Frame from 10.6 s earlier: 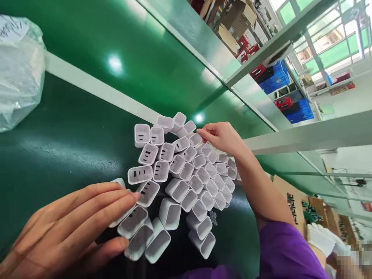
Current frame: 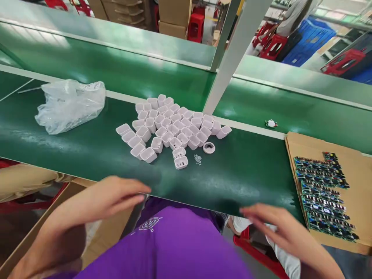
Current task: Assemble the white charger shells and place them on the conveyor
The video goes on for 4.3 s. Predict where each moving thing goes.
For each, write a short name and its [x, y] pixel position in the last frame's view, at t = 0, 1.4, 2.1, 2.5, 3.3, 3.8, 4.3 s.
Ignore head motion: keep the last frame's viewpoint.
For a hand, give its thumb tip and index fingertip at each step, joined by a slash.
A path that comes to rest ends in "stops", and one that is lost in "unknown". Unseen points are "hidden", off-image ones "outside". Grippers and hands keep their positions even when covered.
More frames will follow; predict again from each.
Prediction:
white charger shell: [181, 163] [203, 144] [211, 125] [214, 122] [212, 122] [208, 115] [203, 119]
left hand: [148, 192]/[152, 190] [215, 159]/[212, 139] [212, 127]/[217, 110] [217, 132]/[218, 106] [227, 137]/[219, 107] [215, 122]/[214, 103] [216, 118]/[209, 108]
right hand: [246, 204]/[235, 202] [215, 156]/[214, 159] [232, 119]/[230, 118] [236, 118]/[233, 113] [232, 121]/[232, 109] [224, 119]/[224, 110] [216, 121]/[216, 113]

